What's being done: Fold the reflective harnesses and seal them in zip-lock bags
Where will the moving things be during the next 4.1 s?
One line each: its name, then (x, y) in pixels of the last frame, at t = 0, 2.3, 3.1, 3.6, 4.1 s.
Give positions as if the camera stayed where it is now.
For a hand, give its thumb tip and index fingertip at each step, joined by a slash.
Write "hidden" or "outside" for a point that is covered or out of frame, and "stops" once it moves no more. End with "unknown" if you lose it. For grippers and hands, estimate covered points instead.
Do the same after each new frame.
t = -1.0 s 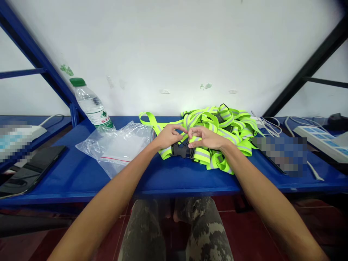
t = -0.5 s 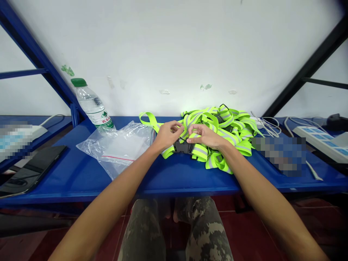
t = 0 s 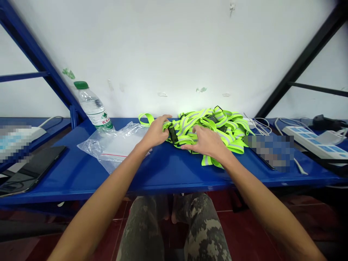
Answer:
neon yellow reflective harness: (178, 133) (188, 125) (191, 117) (209, 99) (199, 114)
left hand: (167, 130)/(173, 118) (156, 97)/(151, 92) (150, 110)/(151, 101) (147, 105)/(152, 102) (161, 107)/(158, 108)
right hand: (183, 144)/(193, 134) (231, 93)/(236, 106) (218, 103)/(217, 104) (272, 76)/(272, 65) (226, 84)/(222, 86)

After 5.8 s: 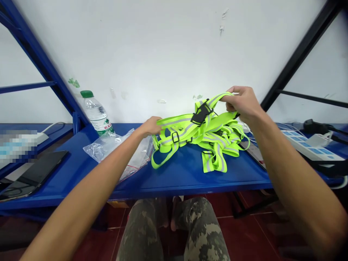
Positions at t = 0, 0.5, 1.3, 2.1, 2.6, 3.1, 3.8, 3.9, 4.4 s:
neon yellow reflective harness: (188, 127) (186, 130) (193, 134) (191, 132) (166, 135) (175, 130) (189, 121) (191, 120) (213, 90)
left hand: (162, 131)/(166, 127) (136, 110)/(139, 115) (201, 139)/(195, 133) (156, 105)/(149, 99) unknown
right hand: (218, 100)/(227, 98) (235, 122)/(235, 116) (203, 109)/(210, 110) (235, 98)/(243, 103) (181, 143)/(178, 138) unknown

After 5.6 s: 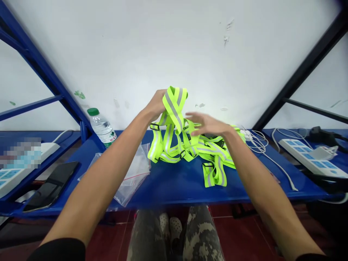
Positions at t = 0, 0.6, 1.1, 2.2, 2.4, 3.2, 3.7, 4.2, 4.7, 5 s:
neon yellow reflective harness: (173, 130) (190, 104) (200, 128) (188, 132) (182, 140) (180, 144) (178, 144) (179, 148) stops
left hand: (178, 100)/(176, 102) (166, 91)/(163, 97) (155, 87)/(154, 101) (166, 123)/(157, 115) (168, 132)/(160, 120) (172, 142)/(163, 132) (170, 141)/(160, 130) (174, 143)/(166, 131) (175, 146)/(164, 132) (175, 145)/(162, 132)
right hand: (190, 134)/(184, 117) (246, 59)/(257, 52) (228, 72)/(233, 73) (216, 118)/(220, 112) (200, 135)/(203, 124) (185, 149)/(187, 149) (187, 142)/(188, 140) (186, 145)/(186, 145) (187, 145)/(189, 145) (187, 144)/(191, 145)

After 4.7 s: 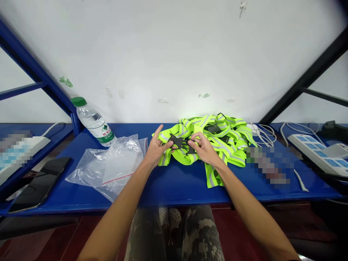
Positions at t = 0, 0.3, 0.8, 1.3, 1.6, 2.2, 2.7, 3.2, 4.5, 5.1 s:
neon yellow reflective harness: (179, 145) (180, 144) (182, 146) (179, 140) (180, 133) (190, 127) (189, 151) (185, 153) (179, 134) (179, 142)
left hand: (175, 142)/(163, 126) (175, 142)/(161, 126) (182, 146)/(168, 127) (165, 131)/(163, 117) (150, 121)/(151, 107) (147, 99)/(148, 92) (147, 125)/(150, 111) (147, 129)/(138, 120) (139, 87)/(121, 78) (139, 144)/(129, 140)
right hand: (188, 141)/(191, 141) (189, 139)/(193, 141) (186, 140)/(189, 141) (206, 146)/(198, 131) (228, 126)/(214, 116) (257, 105)/(251, 94) (241, 128)/(230, 122) (223, 144)/(215, 138) unknown

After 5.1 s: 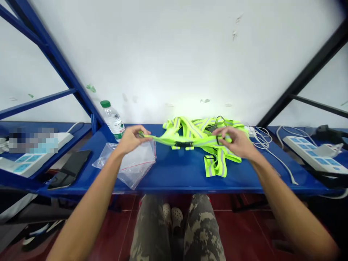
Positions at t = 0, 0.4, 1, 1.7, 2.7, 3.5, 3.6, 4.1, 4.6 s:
neon yellow reflective harness: (183, 136) (182, 146) (175, 139) (194, 135) (187, 124) (182, 148) (180, 147) (178, 148) (178, 149)
left hand: (152, 138)/(144, 135) (149, 152)/(155, 149) (181, 149)/(158, 130) (162, 151)/(169, 148) (148, 130)/(153, 123) (183, 162)/(183, 159) (186, 157)/(184, 154) (173, 155)/(172, 150) (176, 158)/(176, 151)
right hand: (220, 139)/(224, 138) (215, 162)/(204, 153) (181, 125)/(180, 123) (226, 117)/(220, 117) (220, 117)/(218, 119) (207, 153)/(204, 148) (204, 155)/(201, 145) (192, 158)/(186, 157) (188, 164)/(182, 160)

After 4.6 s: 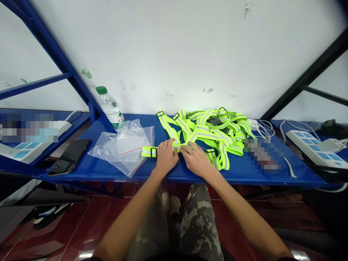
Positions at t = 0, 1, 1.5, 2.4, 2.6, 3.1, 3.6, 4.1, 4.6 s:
left hand: (176, 148)/(175, 141) (168, 153)/(172, 149) (181, 161)/(184, 156) (179, 160)/(182, 155) (179, 160)/(183, 153) (177, 155)/(182, 153) (175, 155)/(179, 152) (180, 161)/(180, 151) (182, 156)/(181, 156)
right hand: (187, 154)/(181, 150) (185, 159)/(176, 151) (192, 160)/(183, 150) (187, 160)/(183, 152) (194, 153)/(187, 149) (189, 163)/(185, 155) (185, 165)/(181, 156) (189, 157)/(183, 152) (189, 155)/(188, 156)

